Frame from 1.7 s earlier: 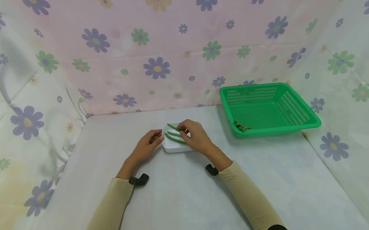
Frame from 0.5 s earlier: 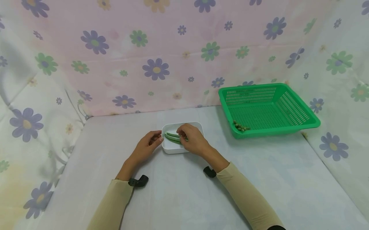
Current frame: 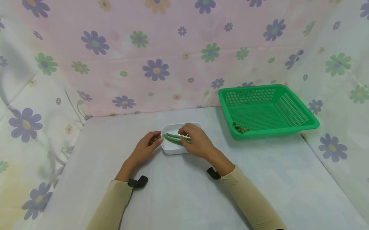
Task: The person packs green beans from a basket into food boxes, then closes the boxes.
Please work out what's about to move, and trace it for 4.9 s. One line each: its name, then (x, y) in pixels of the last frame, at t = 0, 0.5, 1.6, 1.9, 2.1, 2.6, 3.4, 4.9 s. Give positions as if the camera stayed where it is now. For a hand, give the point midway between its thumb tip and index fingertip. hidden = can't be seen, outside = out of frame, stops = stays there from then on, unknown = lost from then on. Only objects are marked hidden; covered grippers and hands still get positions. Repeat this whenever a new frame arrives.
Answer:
right hand: (177, 136) (183, 136) (219, 115) (229, 111) (233, 111) (238, 114) (235, 124) (235, 123)

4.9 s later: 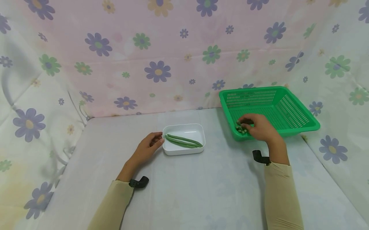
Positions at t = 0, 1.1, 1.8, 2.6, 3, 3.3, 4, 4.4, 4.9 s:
green bean: (244, 128) (243, 121) (223, 120) (198, 123) (192, 125) (188, 127) (185, 132) (183, 134) (182, 138)
right hand: (236, 124) (231, 114) (214, 116) (191, 121) (184, 124) (180, 126) (178, 132) (179, 135) (180, 135)

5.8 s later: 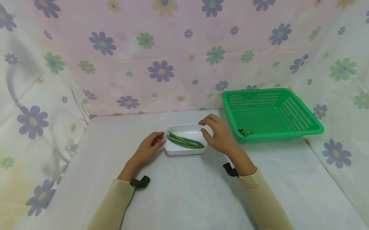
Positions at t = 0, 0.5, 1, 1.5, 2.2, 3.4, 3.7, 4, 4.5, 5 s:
green bean: hidden hidden hidden hidden hidden (251, 134) (252, 133) (253, 132) (254, 129) (255, 126)
right hand: (197, 127) (218, 117) (229, 115) (241, 116) (247, 129) (245, 134) (245, 132) (247, 128) (248, 122) (248, 118)

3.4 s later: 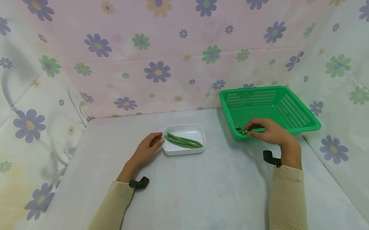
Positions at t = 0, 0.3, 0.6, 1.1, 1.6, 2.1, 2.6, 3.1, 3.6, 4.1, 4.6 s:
green bean: (248, 132) (249, 132) (250, 130) (251, 128) (252, 124) (252, 121) (249, 119) (240, 118) (227, 120) (210, 124) (195, 127)
right hand: (242, 133) (243, 131) (244, 127) (245, 121) (245, 117) (246, 111) (242, 110) (231, 111) (217, 114) (200, 119) (185, 123)

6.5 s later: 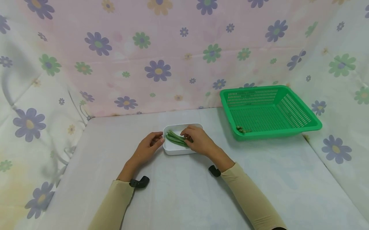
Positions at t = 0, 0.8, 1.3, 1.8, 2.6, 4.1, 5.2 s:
right hand: (179, 138) (187, 134) (198, 126) (218, 117) (239, 114) (235, 127) (237, 126)

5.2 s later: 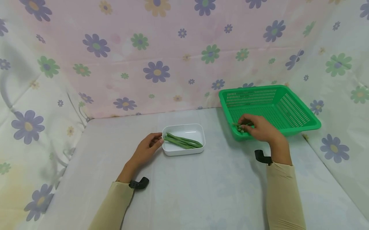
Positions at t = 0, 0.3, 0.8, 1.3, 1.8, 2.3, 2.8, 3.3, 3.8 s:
green bean: (245, 127) (243, 125) (241, 120) (232, 115) (218, 114) (208, 116) (196, 122) (188, 129) (183, 133)
right hand: (236, 126) (235, 122) (232, 118) (224, 114) (211, 114) (201, 116) (189, 121) (181, 128) (178, 134)

